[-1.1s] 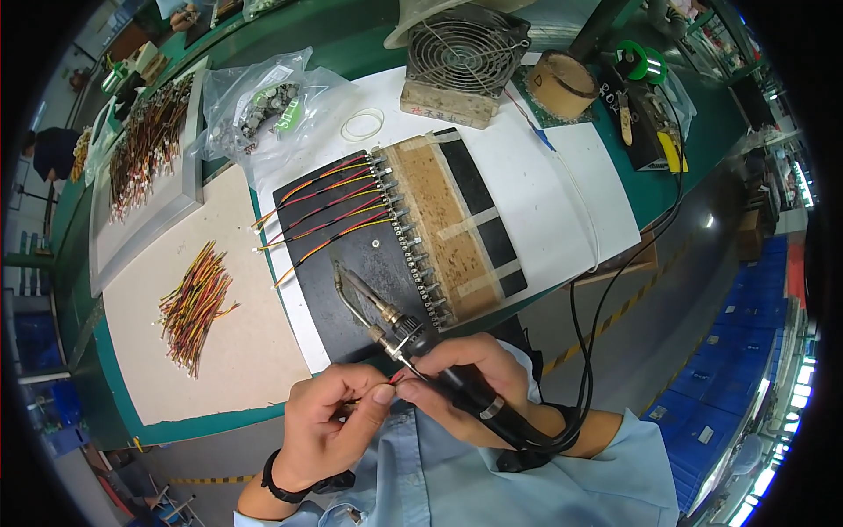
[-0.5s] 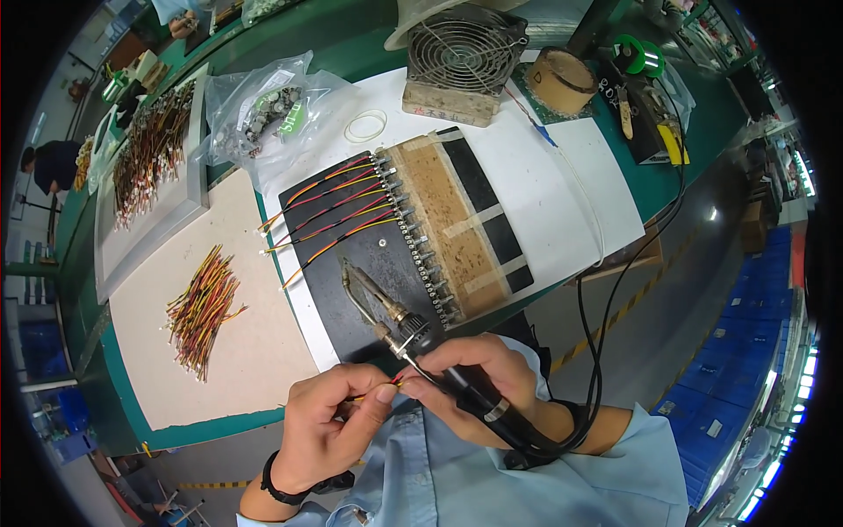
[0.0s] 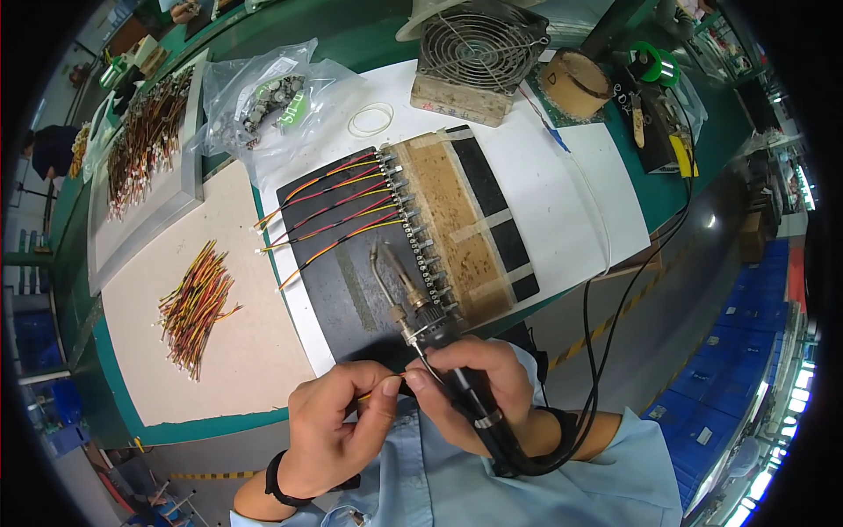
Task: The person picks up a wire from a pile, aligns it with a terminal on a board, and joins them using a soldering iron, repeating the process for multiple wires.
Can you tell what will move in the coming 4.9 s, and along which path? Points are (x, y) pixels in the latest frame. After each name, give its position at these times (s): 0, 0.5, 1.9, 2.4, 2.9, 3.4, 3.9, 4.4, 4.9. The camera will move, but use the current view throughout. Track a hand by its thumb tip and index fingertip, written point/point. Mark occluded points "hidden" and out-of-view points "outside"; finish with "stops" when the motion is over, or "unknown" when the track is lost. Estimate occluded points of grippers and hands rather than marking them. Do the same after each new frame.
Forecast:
black soldering iron with solder feeder: (443, 340) (453, 313) (521, 261) (498, 295) (499, 294) (520, 307) (512, 301) (498, 299) (507, 301)
red and yellow wire pair: (375, 389) (383, 358) (393, 243) (395, 249) stops
left hand: (395, 386)/(385, 384) (389, 364)/(378, 361) (389, 244)/(384, 257) (389, 251)/(385, 262) stops
right hand: (416, 382)/(440, 354) (427, 355)/(452, 322) (490, 325)/(507, 269) (509, 358)/(524, 287) (506, 356)/(514, 289) (521, 351)/(545, 314) (523, 341)/(537, 304) (507, 345)/(519, 299) (514, 344)/(528, 299)

